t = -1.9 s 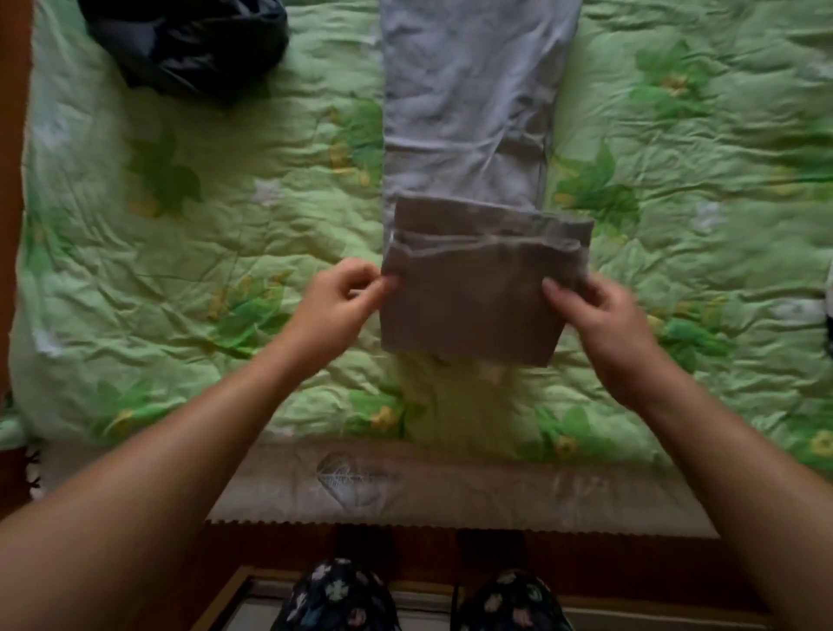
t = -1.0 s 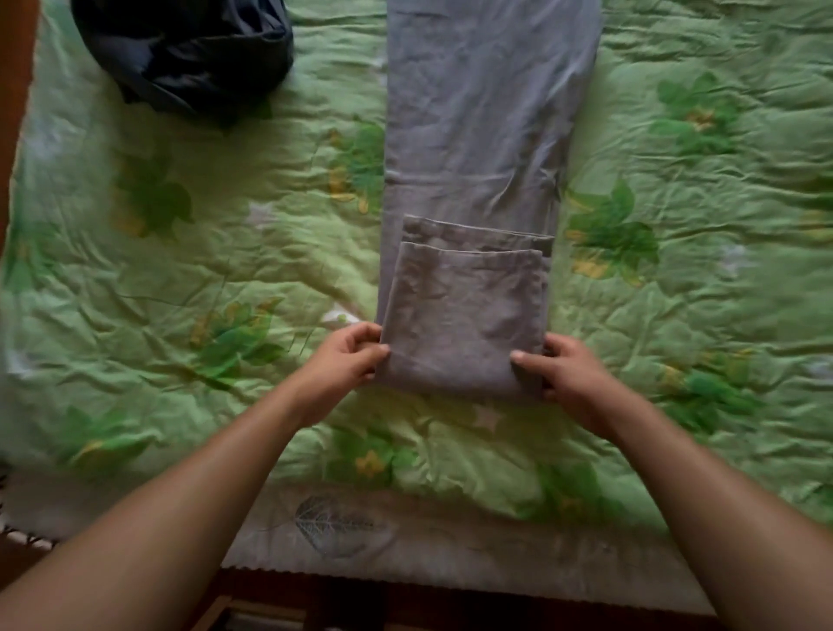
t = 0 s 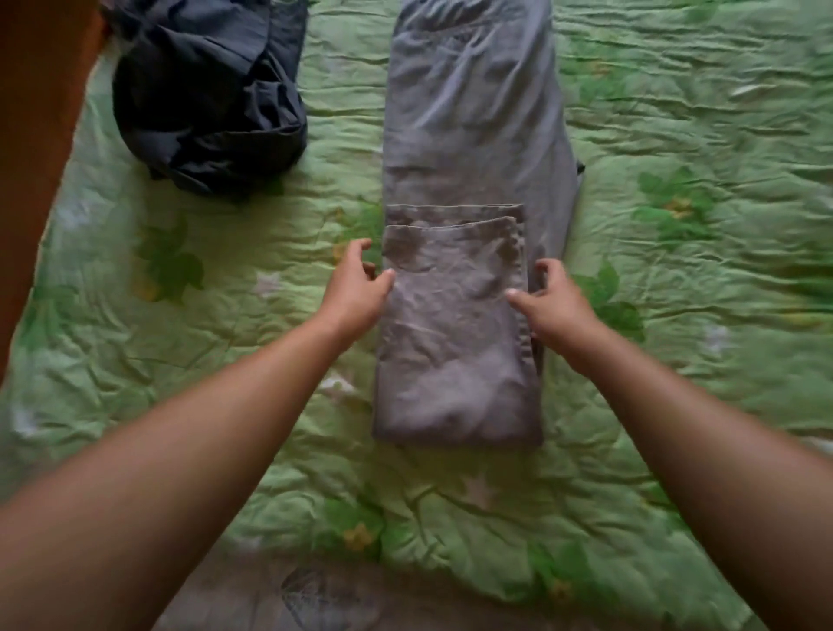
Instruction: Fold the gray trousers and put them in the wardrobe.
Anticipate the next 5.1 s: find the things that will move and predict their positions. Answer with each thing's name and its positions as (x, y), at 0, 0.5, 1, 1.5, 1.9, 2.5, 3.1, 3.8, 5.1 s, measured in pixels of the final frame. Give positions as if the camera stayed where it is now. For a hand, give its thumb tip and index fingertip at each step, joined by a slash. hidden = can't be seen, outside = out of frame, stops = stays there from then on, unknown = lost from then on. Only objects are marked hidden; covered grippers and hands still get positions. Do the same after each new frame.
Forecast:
gray trousers: (469, 228) (470, 229) (473, 239) (473, 239) (473, 239) (473, 239) (471, 235) (466, 196) (464, 274)
left hand: (395, 272)/(375, 244) (432, 325)/(419, 279) (435, 229)/(430, 183) (448, 118)/(445, 70) (455, 84)/(449, 35) (432, 141)/(423, 138) (423, 274)/(408, 243) (405, 89)/(395, 92) (385, 413)/(392, 400)
right hand: (500, 288)/(525, 264) (502, 337)/(510, 290) (470, 222)/(485, 177) (463, 112)/(479, 61) (465, 73)/(478, 27) (479, 123)/(497, 109) (493, 287)/(503, 292) (519, 88)/(513, 102) (491, 415)/(489, 404)

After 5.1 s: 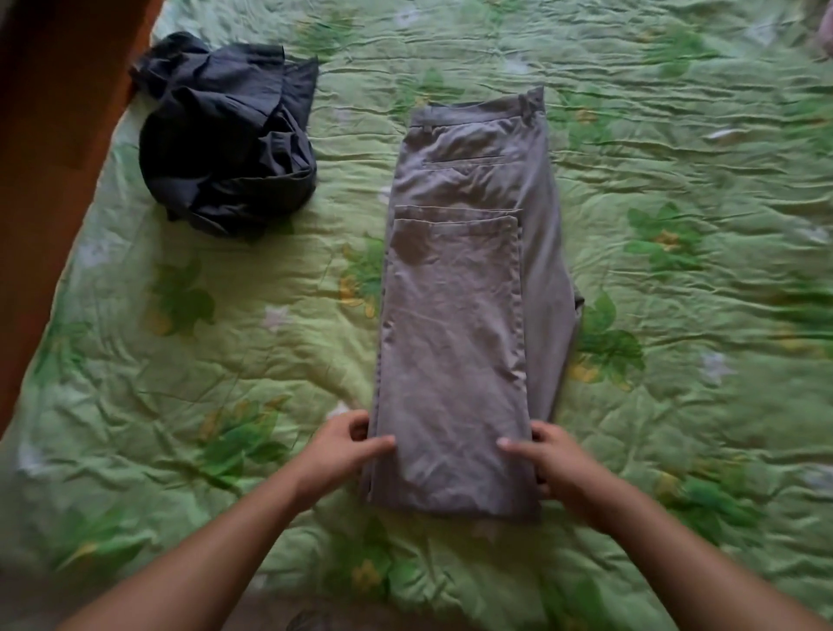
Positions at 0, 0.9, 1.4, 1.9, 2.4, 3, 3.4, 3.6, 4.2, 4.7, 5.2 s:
gray trousers: (466, 306) (477, 290) (471, 288) (472, 289) (471, 289) (468, 283) (468, 273) (467, 267) (471, 274) (470, 332) (467, 336)
left hand: (392, 444)/(398, 431) (445, 270)/(438, 224) (483, 306)/(476, 263) (483, 307)/(477, 263) (417, 238)/(384, 195) (410, 198)/(411, 182) (408, 173)/(391, 170) (395, 267)/(388, 262) (404, 437)/(404, 392) (408, 482)/(411, 451) (415, 245)/(415, 219)
right hand: (498, 445)/(495, 434) (581, 285)/(578, 263) (560, 304)/(560, 281) (582, 304)/(571, 294) (509, 247)/(526, 232) (505, 222)/(507, 198) (496, 171)/(499, 192) (508, 258)/(509, 278) (511, 430)/(503, 404) (506, 495)/(497, 474) (497, 251)/(522, 228)

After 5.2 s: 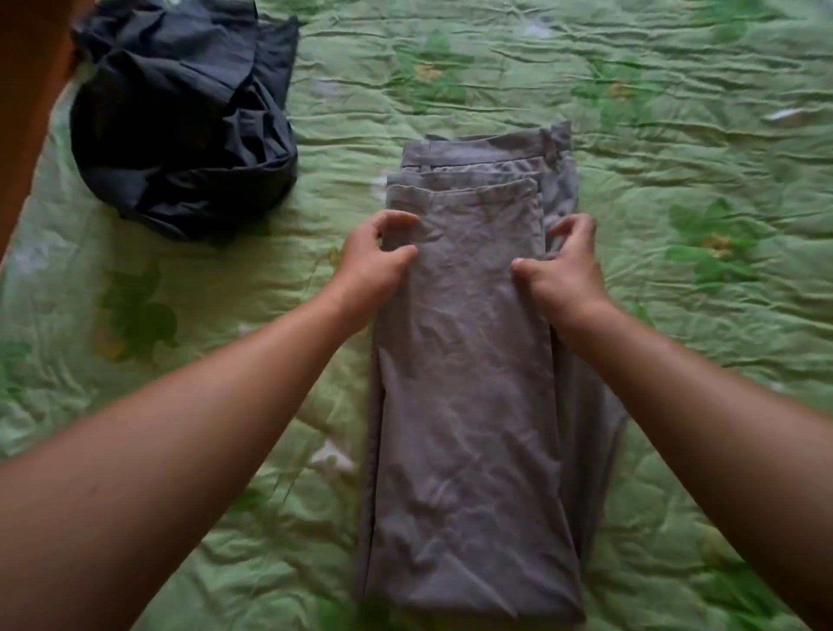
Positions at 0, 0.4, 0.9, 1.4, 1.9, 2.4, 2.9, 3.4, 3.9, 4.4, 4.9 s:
gray trousers: (479, 364) (481, 348) (485, 340) (485, 340) (487, 356) (488, 363) (495, 283) (498, 260) (494, 359) (503, 396) (496, 345)
left hand: (416, 254)/(416, 221) (435, 240)/(429, 197) (454, 384)/(443, 321) (425, 513)/(413, 434) (358, 513)/(405, 484) (368, 474)/(387, 463) (417, 354)/(421, 289) (404, 276)/(404, 258) (398, 415)/(408, 387) (386, 422)/(399, 399) (413, 333)/(378, 278)
right hand: (516, 261)/(546, 233) (510, 255)/(513, 221) (476, 390)/(492, 326) (503, 537)/(511, 462) (573, 535)/(557, 488) (576, 514)/(564, 495) (584, 359)/(550, 343) (576, 274)/(549, 276) (564, 430)/(543, 419) (584, 434)/(570, 427) (562, 334)/(604, 277)

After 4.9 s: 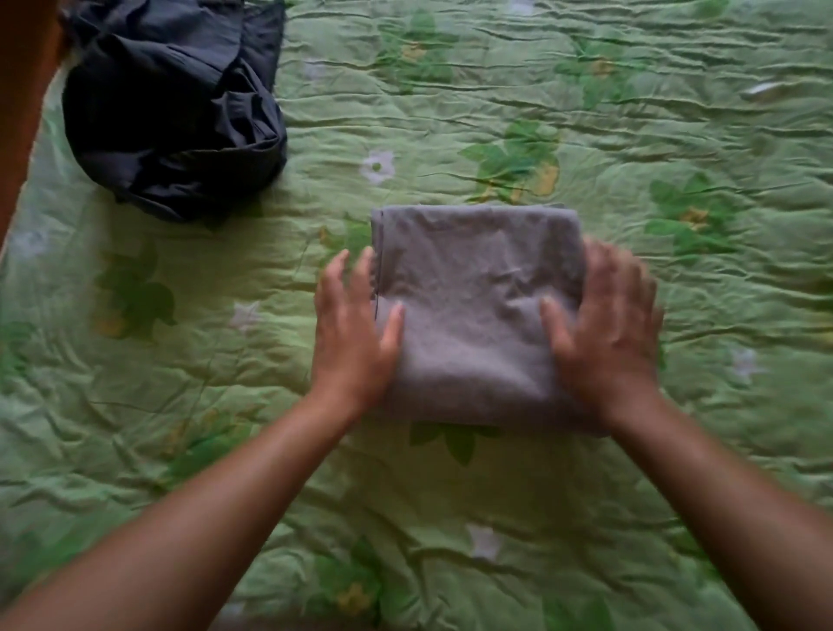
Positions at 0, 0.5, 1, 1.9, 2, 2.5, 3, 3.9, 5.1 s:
gray trousers: (479, 315) (473, 314) (482, 323) (487, 337) (486, 334) (487, 325) (490, 325) outside hidden
left hand: (400, 305)/(365, 253) (431, 315)/(413, 259) (435, 257)/(427, 207) (396, 439)/(405, 417) (417, 393)/(422, 356) (457, 331)/(448, 275) (448, 308)/(432, 256) (687, 520)/(719, 274) unknown
right hand: (541, 303)/(581, 247) (483, 309)/(502, 266) (497, 255)/(517, 220) (514, 455)/(530, 424) (502, 403)/(513, 379) (472, 312)/(489, 259) (514, 300)/(535, 253) outside unknown

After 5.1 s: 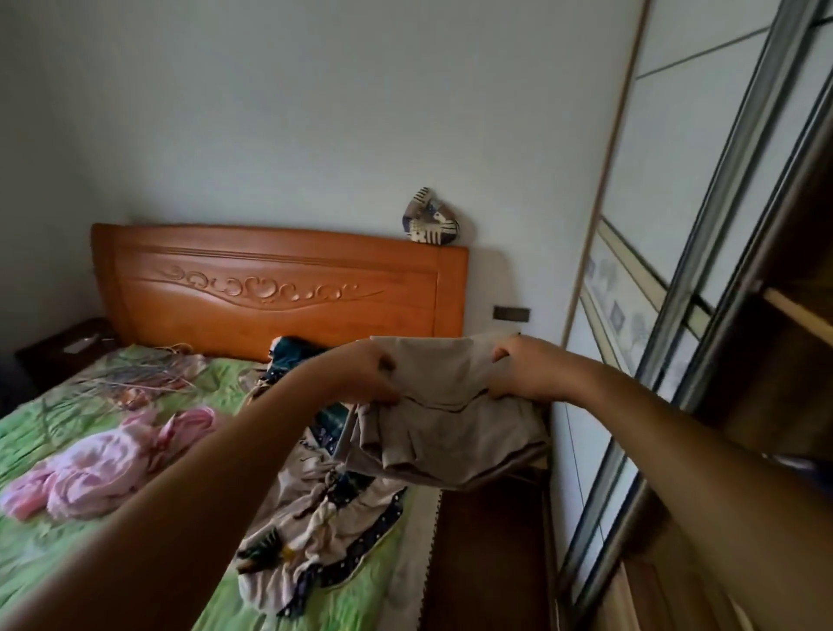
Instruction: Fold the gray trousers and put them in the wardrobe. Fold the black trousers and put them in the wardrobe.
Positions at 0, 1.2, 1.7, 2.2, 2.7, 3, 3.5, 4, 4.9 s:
gray trousers: (445, 410) (621, 287) (815, 281) outside outside outside outside outside hidden
left hand: (402, 395)/(399, 365) (599, 260)/(614, 250) (778, 252)/(822, 248) outside outside outside outside outside outside
right hand: (484, 390)/(496, 384) (670, 278)/(682, 282) outside outside outside outside outside outside outside

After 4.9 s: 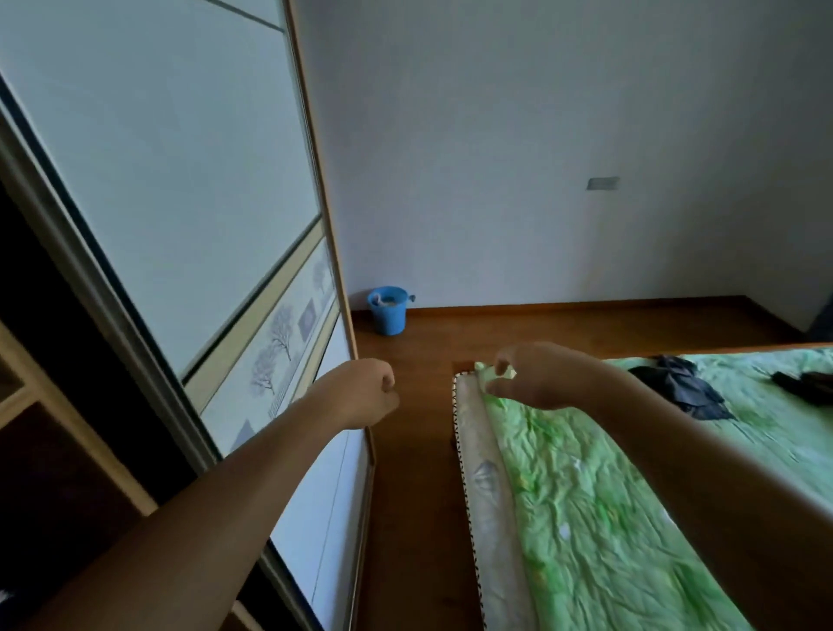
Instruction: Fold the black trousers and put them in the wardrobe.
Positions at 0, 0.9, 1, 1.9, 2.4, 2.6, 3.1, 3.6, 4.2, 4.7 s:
left hand: (396, 393)/(394, 388) (445, 270)/(443, 270) (450, 261)/(448, 262) (487, 231)/(488, 231) (487, 222)/(492, 223) (493, 219)/(499, 220) (550, 231)/(557, 232) (631, 256)/(633, 260) (696, 305)/(695, 314) (701, 361)/(707, 373)

